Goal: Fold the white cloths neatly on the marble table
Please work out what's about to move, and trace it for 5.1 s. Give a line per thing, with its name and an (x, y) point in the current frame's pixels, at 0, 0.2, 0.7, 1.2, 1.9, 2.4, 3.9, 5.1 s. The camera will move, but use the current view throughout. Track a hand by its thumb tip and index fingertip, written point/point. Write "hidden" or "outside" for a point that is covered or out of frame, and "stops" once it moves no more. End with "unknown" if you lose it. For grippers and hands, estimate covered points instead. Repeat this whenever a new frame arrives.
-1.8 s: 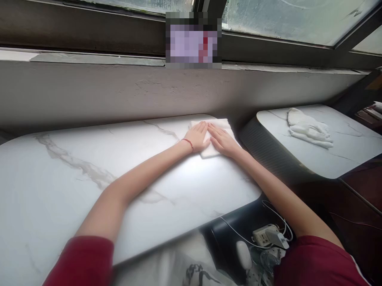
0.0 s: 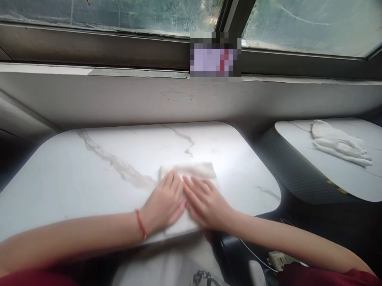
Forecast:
folded white cloth: (187, 197) (179, 193) (153, 144) (144, 136) (144, 137) (140, 187) (80, 145) (94, 173)
left hand: (184, 198)/(185, 179) (177, 196)/(179, 176) (149, 144)/(149, 136) (140, 135)/(138, 128) (139, 136)/(137, 128) (137, 181)/(138, 164) (70, 143)/(75, 134) (81, 172)/(86, 155)
right hand: (187, 204)/(182, 182) (180, 201)/(166, 179) (151, 148)/(145, 138) (142, 138)/(135, 130) (142, 140)/(135, 132) (138, 194)/(132, 177) (72, 150)/(72, 141) (81, 182)/(81, 169)

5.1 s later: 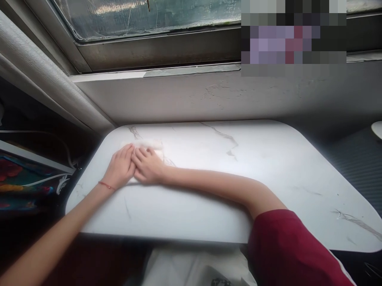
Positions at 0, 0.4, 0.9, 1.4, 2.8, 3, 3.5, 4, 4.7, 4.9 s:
folded white cloth: (141, 162) (160, 138) (167, 131) (166, 132) (198, 168) (205, 151) (205, 131) (205, 131) (209, 138) (216, 150)
left hand: (133, 161)/(136, 147) (156, 138)/(157, 129) (163, 130)/(163, 123) (162, 131)/(162, 124) (194, 163)/(194, 150) (200, 148)/(199, 139) (202, 128)/(200, 122) (201, 128)/(199, 123) (204, 136)/(202, 130) (211, 149)/(210, 141)
right hand: (134, 169)/(132, 158) (156, 145)/(154, 137) (162, 136)/(160, 128) (164, 137)/(160, 129) (196, 173)/(187, 158) (201, 156)/(192, 142) (203, 134)/(196, 127) (203, 134)/(196, 126) (207, 142)/(199, 134) (210, 156)/(208, 150)

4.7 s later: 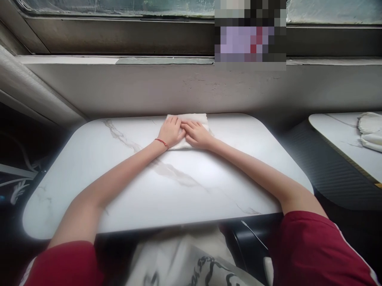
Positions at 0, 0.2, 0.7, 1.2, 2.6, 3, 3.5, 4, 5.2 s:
folded white cloth: (187, 131) (194, 142) (220, 187) (213, 137) (238, 156) (274, 185) (245, 139) (226, 124) (217, 174)
left hand: (183, 129)/(181, 124) (189, 141)/(189, 134) (210, 183)/(214, 164) (210, 134)/(207, 129) (236, 147)/(231, 139) (266, 194)/(268, 175) (238, 148)/(239, 135) (217, 129)/(220, 120) (227, 171)/(211, 158)
right hand: (186, 135)/(178, 128) (189, 148)/(187, 142) (212, 194)/(213, 184) (215, 141)/(214, 137) (239, 148)/(238, 147) (267, 185)/(272, 166) (240, 140)/(240, 128) (223, 123)/(225, 114) (222, 172)/(217, 151)

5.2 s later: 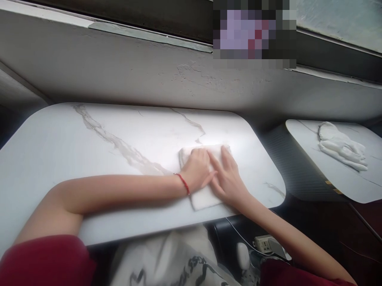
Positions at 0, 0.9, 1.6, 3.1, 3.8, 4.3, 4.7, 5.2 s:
folded white cloth: (207, 175) (177, 121) (179, 123) (143, 129) (134, 121) (134, 126) (126, 178) (105, 179)
left hand: (217, 172)/(202, 158) (175, 112)/(173, 105) (173, 114)/(171, 107) (137, 123)/(134, 107) (126, 113)/(125, 104) (130, 124)/(128, 111) (118, 170)/(123, 151) (88, 177)/(97, 154)
right hand: (211, 172)/(210, 151) (175, 118)/(177, 106) (176, 120)/(176, 107) (140, 127)/(139, 112) (130, 117)/(131, 107) (131, 126)/(131, 111) (133, 185)/(129, 159) (98, 196)/(88, 167)

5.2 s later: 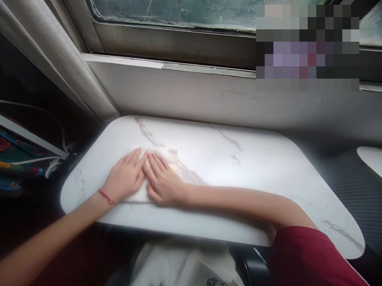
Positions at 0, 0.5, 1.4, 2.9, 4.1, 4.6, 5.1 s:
folded white cloth: (152, 175) (141, 130) (138, 127) (190, 132) (196, 141) (218, 188) (219, 180)
left hand: (142, 170)/(148, 154) (136, 124)/(139, 118) (134, 123)/(138, 117) (185, 127)/(186, 120) (195, 137)/(195, 131) (220, 182)/(214, 179) (217, 172)/(216, 165)
right hand: (147, 187)/(143, 162) (134, 134)/(135, 123) (136, 132)/(135, 123) (182, 134)/(183, 132) (198, 143)/(196, 142) (227, 197)/(217, 185) (221, 187)/(216, 172)

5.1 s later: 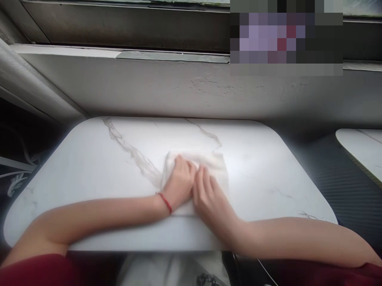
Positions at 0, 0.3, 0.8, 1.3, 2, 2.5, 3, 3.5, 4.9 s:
folded white cloth: (195, 183) (196, 142) (205, 131) (207, 134) (270, 224) (276, 198) (261, 137) (257, 135) (220, 179)
left hand: (192, 175)/(193, 166) (197, 138)/(194, 134) (203, 126)/(199, 123) (204, 131)/(199, 121) (254, 213)/(248, 194) (266, 188)/(265, 174) (248, 132)/(245, 126) (244, 132)/(241, 127) (208, 182)/(214, 169)
right hand: (196, 192)/(192, 174) (201, 148)/(197, 134) (208, 136)/(205, 124) (211, 139)/(206, 128) (259, 211)/(260, 193) (271, 188)/(267, 169) (250, 131)/(251, 121) (248, 130)/(249, 121) (216, 184)/(216, 163)

